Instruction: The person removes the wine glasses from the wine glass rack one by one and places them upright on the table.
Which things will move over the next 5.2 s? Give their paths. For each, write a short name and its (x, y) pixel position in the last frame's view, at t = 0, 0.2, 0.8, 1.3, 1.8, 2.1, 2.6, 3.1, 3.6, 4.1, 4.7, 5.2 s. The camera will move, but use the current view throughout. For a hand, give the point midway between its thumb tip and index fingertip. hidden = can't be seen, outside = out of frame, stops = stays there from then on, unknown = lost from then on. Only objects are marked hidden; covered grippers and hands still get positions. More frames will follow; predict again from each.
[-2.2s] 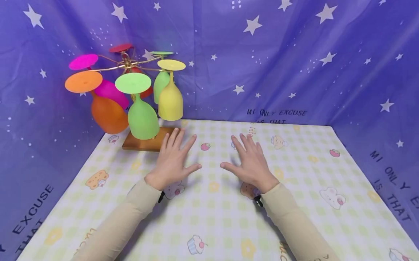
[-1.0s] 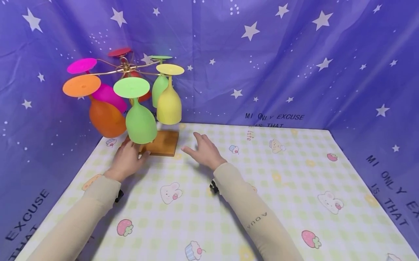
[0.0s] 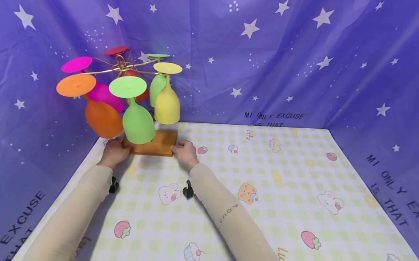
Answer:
gold wine glass rack with wooden base: (137, 118) (137, 118) (138, 118) (138, 118) (138, 118) (139, 118) (141, 119) (146, 120) (151, 120) (154, 120) (154, 120) (157, 119)
green plastic wine glass: (137, 117) (137, 117) (137, 118) (137, 117) (137, 117) (139, 118) (143, 119) (153, 120) (159, 121) (162, 121) (162, 120) (167, 120)
yellow plastic wine glass: (167, 102) (167, 101) (167, 101) (167, 101) (167, 101) (168, 101) (172, 102) (180, 102) (184, 103) (186, 103) (187, 102) (191, 102)
orange plastic wine glass: (101, 115) (101, 114) (101, 114) (101, 114) (102, 114) (103, 115) (107, 116) (116, 118) (121, 118) (124, 119) (124, 119) (129, 119)
magenta plastic wine glass: (103, 94) (103, 94) (103, 93) (103, 93) (103, 93) (104, 93) (107, 94) (116, 97) (122, 99) (125, 100) (125, 100) (129, 100)
red plastic wine glass: (132, 73) (132, 74) (132, 74) (132, 74) (132, 74) (132, 74) (135, 74) (137, 77) (140, 79) (142, 80) (142, 81) (145, 82)
green plastic wine glass: (156, 86) (156, 85) (157, 85) (156, 85) (156, 85) (157, 85) (161, 85) (169, 85) (175, 85) (177, 84) (178, 84) (181, 84)
left hand: (132, 144) (129, 147) (130, 147) (130, 146) (129, 146) (129, 146) (132, 148) (138, 149) (141, 151) (144, 148) stops
right hand: (179, 145) (176, 147) (176, 149) (176, 150) (176, 150) (177, 150) (180, 151) (187, 151) (191, 151) (194, 151) stops

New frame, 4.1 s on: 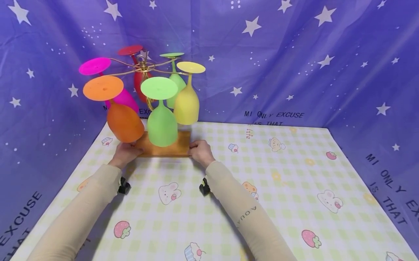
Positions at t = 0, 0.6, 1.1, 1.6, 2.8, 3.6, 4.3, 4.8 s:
gold wine glass rack with wooden base: (153, 119) (153, 119) (157, 118) (164, 118) (183, 118) (193, 119) (205, 119) (211, 119)
green plastic wine glass: (162, 120) (162, 119) (167, 119) (175, 120) (196, 123) (206, 124) (220, 125) (227, 126)
yellow plastic wine glass: (187, 102) (186, 101) (190, 100) (197, 101) (217, 105) (228, 106) (243, 108) (251, 109)
orange plastic wine glass: (123, 118) (124, 118) (128, 118) (136, 119) (157, 120) (167, 120) (180, 121) (188, 121)
magenta plastic wine glass: (124, 99) (124, 98) (128, 99) (134, 101) (145, 105) (152, 105) (165, 106) (172, 106)
red plastic wine glass: (141, 78) (141, 79) (144, 81) (151, 82) (171, 84) (182, 85) (194, 85) (202, 84)
green plastic wine glass: (177, 83) (177, 82) (181, 82) (187, 80) (202, 76) (212, 77) (223, 79) (229, 85)
left hand: (144, 147) (144, 145) (147, 146) (153, 145) (168, 145) (176, 146) (186, 148) (192, 148)
right hand: (194, 151) (194, 150) (197, 150) (203, 151) (218, 153) (226, 154) (236, 155) (241, 156)

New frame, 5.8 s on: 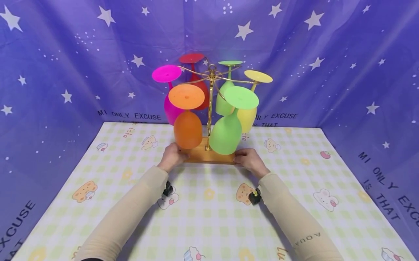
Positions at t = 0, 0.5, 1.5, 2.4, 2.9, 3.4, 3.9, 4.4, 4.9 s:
green plastic wine glass: (227, 128) (228, 129) (228, 129) (225, 129) (230, 132) (225, 133) (225, 128) (234, 128) (243, 133)
right hand: (240, 157) (247, 150) (277, 97) (254, 106) (251, 102) (241, 98) (244, 89) (254, 86) (272, 94)

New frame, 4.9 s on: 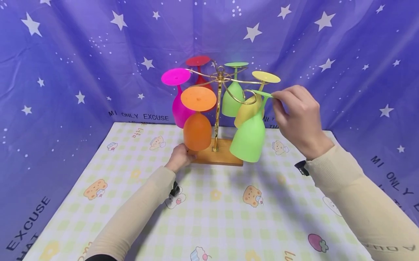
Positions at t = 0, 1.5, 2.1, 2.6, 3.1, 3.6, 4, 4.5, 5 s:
green plastic wine glass: (250, 135) (244, 161) (237, 163) (226, 162) (215, 163) (196, 160) (181, 153) (159, 138) (144, 127)
left hand: (199, 155) (224, 173) (226, 175) (217, 171) (206, 170) (188, 165) (173, 157) (154, 141) (142, 128)
right hand: (280, 96) (281, 134) (277, 144) (267, 154) (256, 159) (252, 156) (250, 153) stops

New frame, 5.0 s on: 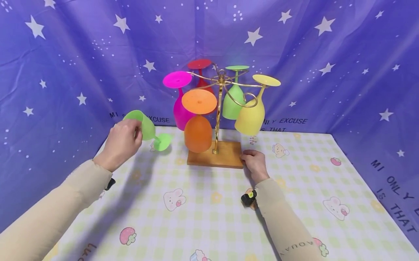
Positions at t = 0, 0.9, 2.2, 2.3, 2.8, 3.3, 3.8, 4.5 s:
green plastic wine glass: (145, 128) (129, 121) (126, 120) (127, 120) (123, 120) stops
left hand: (143, 130) (129, 120) (126, 118) (127, 117) (150, 124) (173, 139) (189, 149) (195, 155)

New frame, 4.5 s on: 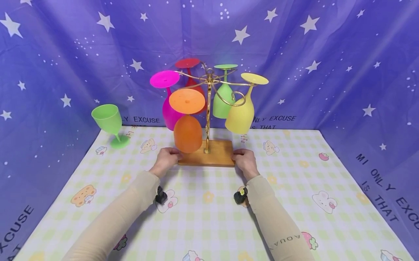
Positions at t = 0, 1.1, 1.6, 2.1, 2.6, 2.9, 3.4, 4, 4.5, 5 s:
red plastic wine glass: (192, 84) (192, 84) (192, 84) (192, 84) (192, 84) (192, 84) (192, 84) (192, 84) (192, 84) (198, 93)
right hand: (238, 156) (238, 156) (238, 155) (254, 141) (281, 103) (286, 83) (277, 71) (266, 81) (267, 82) (272, 84)

